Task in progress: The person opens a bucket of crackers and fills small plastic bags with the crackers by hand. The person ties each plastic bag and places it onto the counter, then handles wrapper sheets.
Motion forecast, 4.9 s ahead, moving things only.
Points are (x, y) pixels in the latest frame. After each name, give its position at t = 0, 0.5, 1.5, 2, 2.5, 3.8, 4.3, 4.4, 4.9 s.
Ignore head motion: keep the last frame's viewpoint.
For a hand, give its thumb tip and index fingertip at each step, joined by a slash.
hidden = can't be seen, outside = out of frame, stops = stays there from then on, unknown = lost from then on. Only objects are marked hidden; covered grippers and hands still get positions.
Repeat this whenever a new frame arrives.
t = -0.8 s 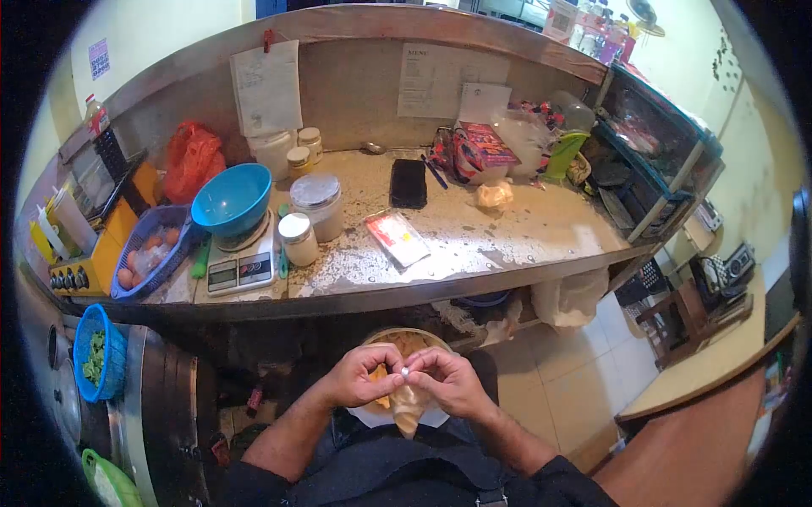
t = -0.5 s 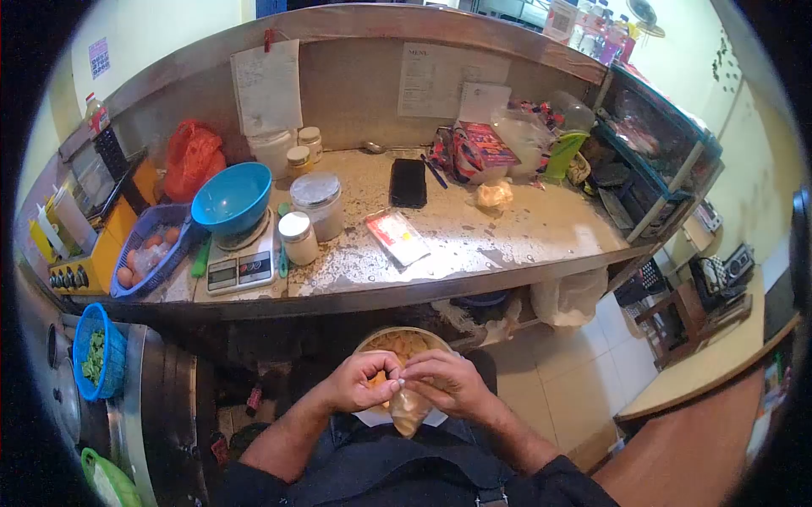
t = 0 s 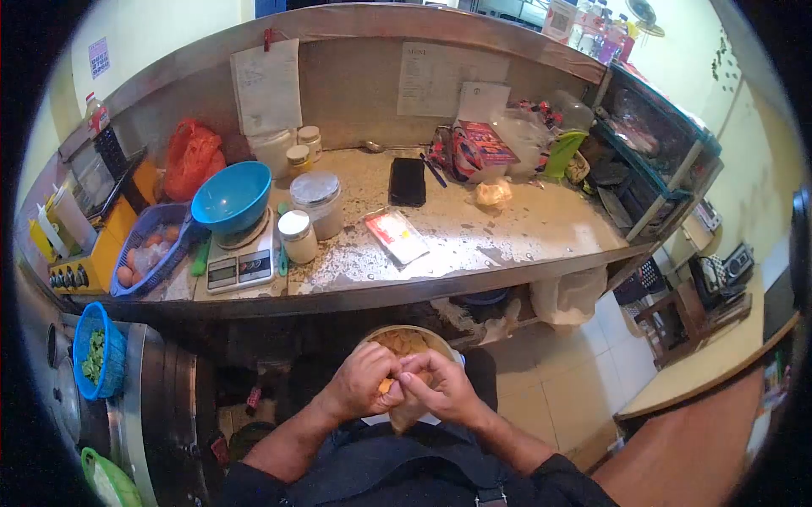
small plastic bag of crackers: (406, 413) (423, 410) (503, 303) (531, 192) stops
left hand: (403, 383)/(396, 374) (396, 363)/(390, 354) (341, 415)/(358, 353) (160, 490)/(76, 263) (68, 176)/(141, 18) unknown
right hand: (404, 378)/(407, 370) (407, 370)/(405, 364) (546, 246)/(540, 253) (543, 163)/(573, 126) unknown

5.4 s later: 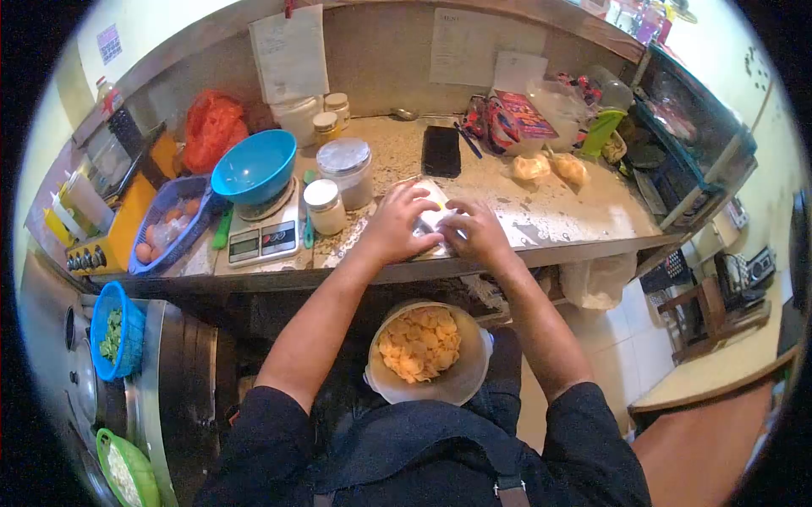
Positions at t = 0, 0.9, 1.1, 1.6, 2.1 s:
red and white pack of plastic bags: (433, 208) (410, 202) (407, 201) (410, 200) (421, 210)
empty clear plastic bag: hidden (452, 229) (465, 231) (461, 231) (564, 242)
left hand: (436, 237)/(432, 212) (419, 227)/(422, 203) (419, 226)/(423, 202) (419, 226)/(421, 204) (428, 221)/(423, 194)
right hand: (447, 233)/(445, 223) (474, 237)/(475, 234) (505, 243)/(509, 240) (501, 228)/(501, 219) (599, 278)/(606, 270)

